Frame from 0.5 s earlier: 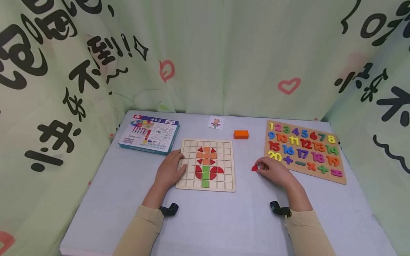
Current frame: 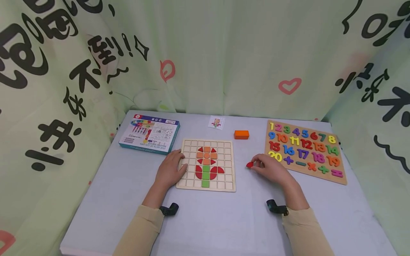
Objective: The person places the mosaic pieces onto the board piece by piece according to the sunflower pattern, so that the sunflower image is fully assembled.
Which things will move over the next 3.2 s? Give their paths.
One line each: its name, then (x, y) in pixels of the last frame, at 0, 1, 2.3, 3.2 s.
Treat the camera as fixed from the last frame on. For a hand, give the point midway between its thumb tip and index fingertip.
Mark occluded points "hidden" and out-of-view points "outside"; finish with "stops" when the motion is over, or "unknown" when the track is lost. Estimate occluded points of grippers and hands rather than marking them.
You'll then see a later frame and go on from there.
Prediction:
red quarter-circle mosaic piece: (250, 165) (209, 164) (192, 169) hidden
right hand: (255, 165) (216, 165) (203, 166) unknown

